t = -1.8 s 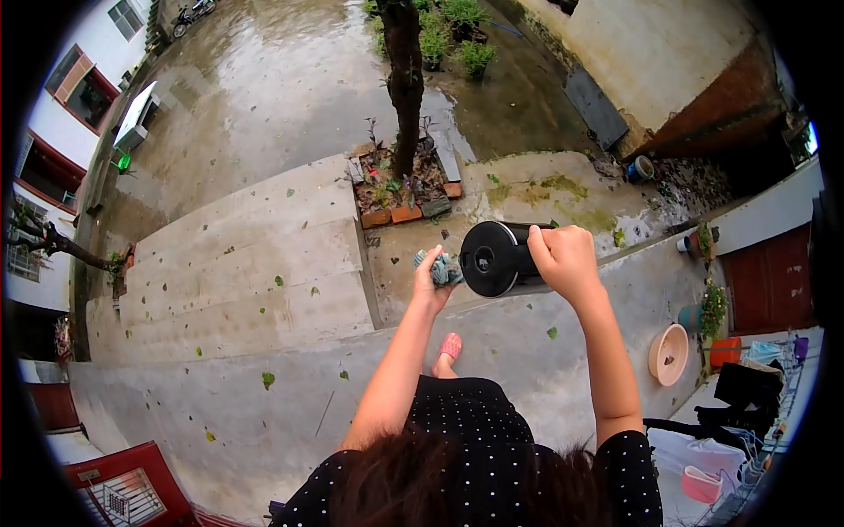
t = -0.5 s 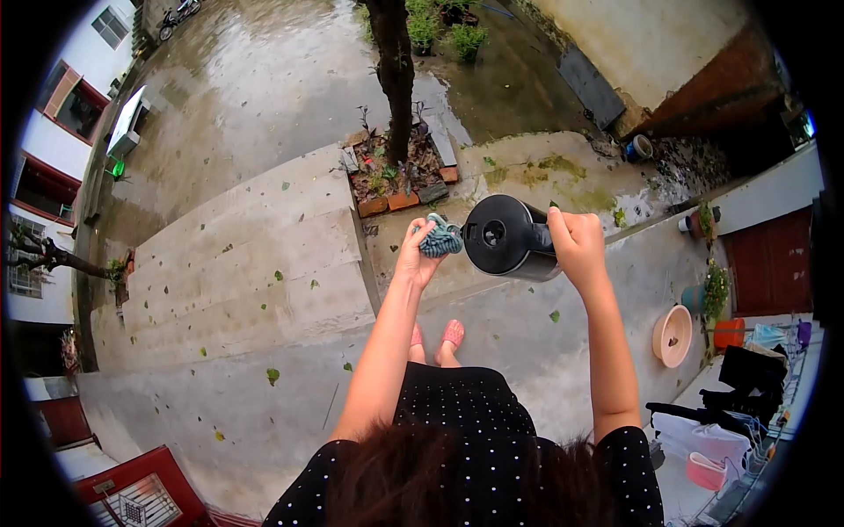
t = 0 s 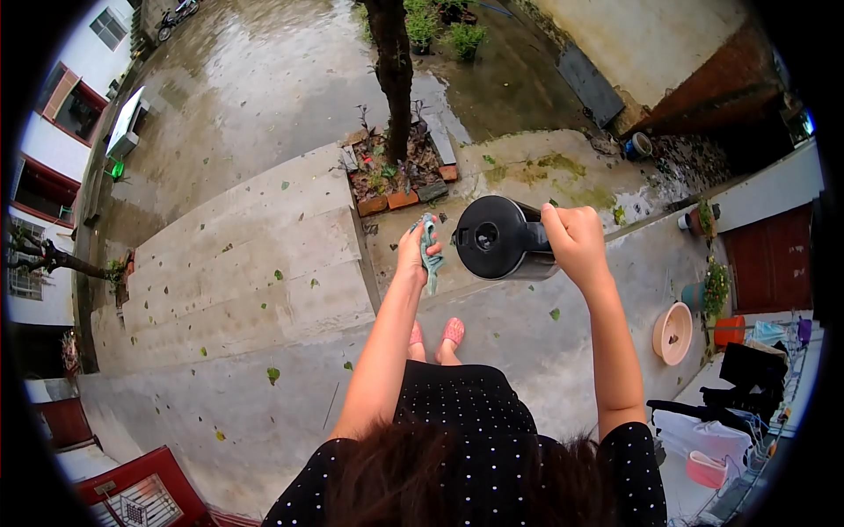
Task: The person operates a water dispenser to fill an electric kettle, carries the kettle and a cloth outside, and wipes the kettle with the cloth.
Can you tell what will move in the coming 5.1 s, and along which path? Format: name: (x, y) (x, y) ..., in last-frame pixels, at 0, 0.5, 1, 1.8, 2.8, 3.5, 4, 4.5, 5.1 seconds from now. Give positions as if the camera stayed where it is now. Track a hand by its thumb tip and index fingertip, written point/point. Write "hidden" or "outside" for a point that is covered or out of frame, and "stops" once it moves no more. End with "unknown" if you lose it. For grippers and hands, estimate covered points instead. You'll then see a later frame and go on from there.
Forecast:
black electric kettle: (505, 238) (498, 237) (506, 224) (504, 247) (501, 264) (503, 269) (494, 252) (491, 243) (535, 249)
blue-green striped cloth: (429, 248) (435, 249) (430, 239) (430, 230) (409, 251) (419, 265) (432, 263) (429, 259) (408, 247)
left hand: (423, 218)/(430, 220) (423, 219)/(429, 227) (425, 228)/(422, 219) (409, 231)/(423, 215) (406, 242)/(403, 230) (407, 226)/(411, 244) (422, 250)/(425, 234) (419, 249)/(416, 228) (395, 232)/(410, 235)
right hand: (547, 208)/(555, 234) (525, 203)/(541, 226) (539, 190)/(549, 219) (558, 216)/(557, 252) (558, 240)/(552, 275) (557, 246)/(555, 278) (532, 222)/(548, 250) (531, 209)/(547, 237) (603, 234)/(585, 268)

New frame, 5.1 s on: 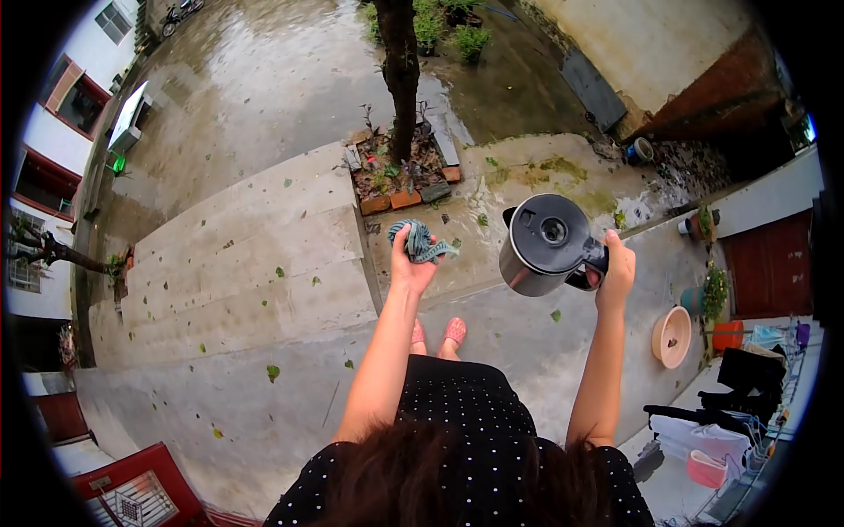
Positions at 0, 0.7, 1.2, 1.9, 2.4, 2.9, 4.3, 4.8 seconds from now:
black electric kettle: (547, 245) (568, 256) (568, 263) (567, 265) (566, 269) (563, 268) (508, 224) (504, 232)
blue-green striped cloth: (419, 242) (409, 241) (415, 247) (420, 238) (407, 252) (414, 259) (428, 246) (421, 246)
left hand: (407, 227)/(421, 230) (410, 232)/(419, 218) (418, 226)/(416, 230) (398, 218)/(410, 223) (409, 246)/(405, 225) (413, 242)/(411, 235) (426, 231)/(416, 229) (417, 211)/(421, 205)
right hand: (613, 231)/(595, 264) (631, 249)/(611, 277) (629, 254)/(609, 281) (627, 257)/(606, 282) (624, 261)/(605, 287) (623, 259)/(604, 287) (556, 184)/(562, 222) (563, 196)/(558, 237)

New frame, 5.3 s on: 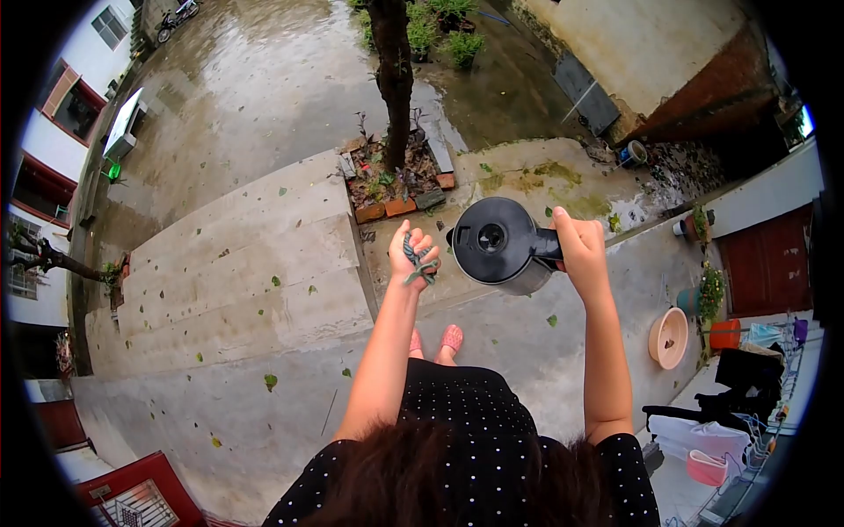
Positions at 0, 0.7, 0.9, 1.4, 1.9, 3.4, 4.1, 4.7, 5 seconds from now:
black electric kettle: (502, 245) (499, 230) (494, 227) (496, 227) (506, 224) (498, 215) (530, 238) (537, 246) (538, 249)
blue-green striped cloth: (417, 258) (434, 254) (432, 253) (425, 260) (425, 254) (429, 261) (427, 254) (430, 265) (437, 268)
left hand: (406, 221)/(413, 244) (429, 234)/(437, 231) (426, 233)/(433, 227) (417, 226)/(421, 225) (409, 225)/(421, 231) (408, 218)/(422, 236) (427, 237)/(418, 224) (419, 218)/(423, 223) (425, 217)/(428, 236)
right hand: (558, 210)/(560, 250) (523, 195)/(545, 225) (518, 190)/(541, 218) (521, 189)/(543, 217) (550, 179)/(561, 213) (529, 170)/(550, 202) (602, 214)/(588, 250) (605, 223)/(596, 254) (605, 226)/(597, 256)

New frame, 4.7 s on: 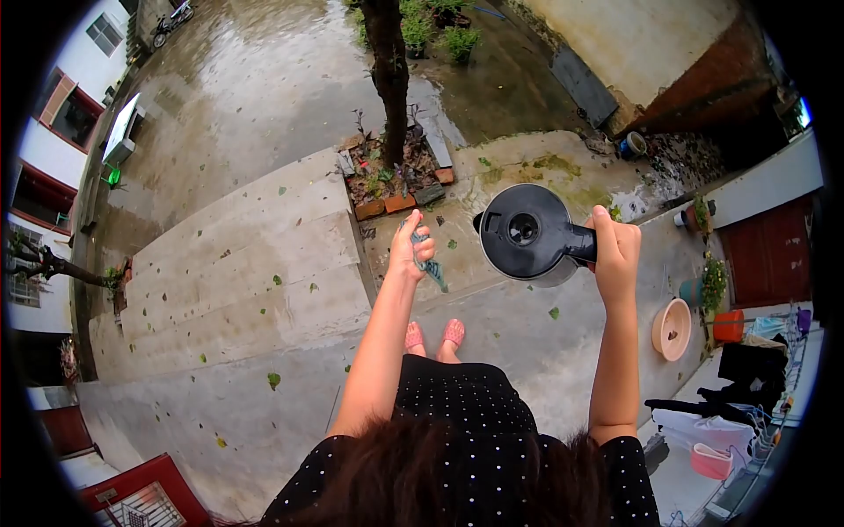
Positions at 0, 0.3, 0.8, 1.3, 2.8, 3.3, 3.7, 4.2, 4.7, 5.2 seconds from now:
black electric kettle: (530, 235) (531, 237) (518, 232) (494, 220) (511, 213) (500, 213) (500, 214) (523, 260) (527, 281) (496, 319)
blue-green striped cloth: (426, 258) (433, 261) (439, 237) (422, 246) (430, 250) (431, 252) (431, 259) (405, 215) (337, 234) (238, 335)
left hand: (414, 211)/(419, 217) (420, 210)/(423, 229) (429, 226)/(434, 210) (420, 224)/(419, 213) (423, 223)/(431, 223) (428, 219)/(431, 215) (425, 218)/(428, 232) (422, 180)/(415, 194) (346, 232)/(341, 206) (259, 323)/(257, 332)
right hand: (599, 210)/(592, 242) (599, 213)/(593, 244) (565, 195)/(577, 229) (518, 179)/(549, 209) (541, 170)/(567, 205) (514, 172)/(550, 203) (514, 176)/(543, 203) (587, 235)/(575, 263) (573, 254)/(563, 279) (537, 287)/(530, 310)

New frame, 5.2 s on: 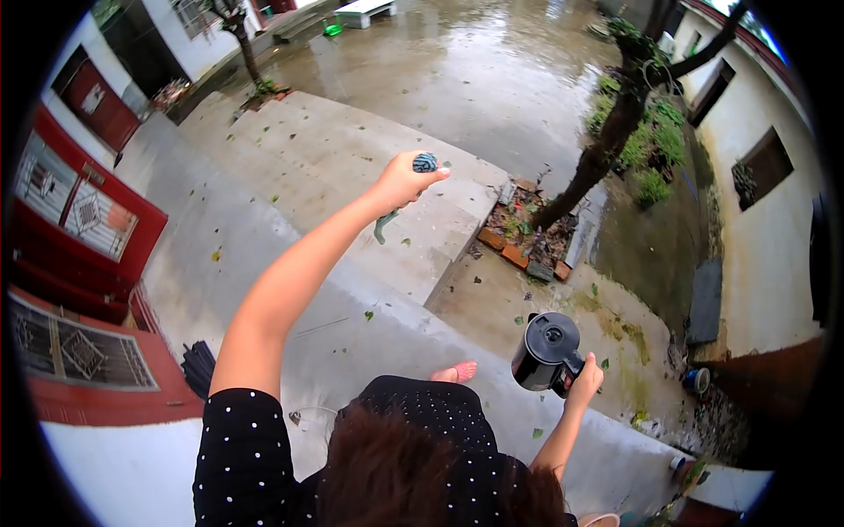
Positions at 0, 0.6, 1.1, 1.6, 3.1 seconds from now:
black electric kettle: (547, 352) (385, 338) (310, 256) (231, 214) (117, 214)
blue-green striped cloth: (422, 166) (196, 336) (163, 330) (141, 275) (129, 302)
left hand: (446, 174)/(433, 179) (206, 331)/(203, 334) (163, 331)/(156, 322) (134, 278)/(134, 275) (127, 303)/(127, 305)
right hand: (593, 354)/(574, 367) (424, 312)/(422, 335) (327, 218)/(333, 239) (240, 173)/(248, 182) (116, 195)/(119, 197)

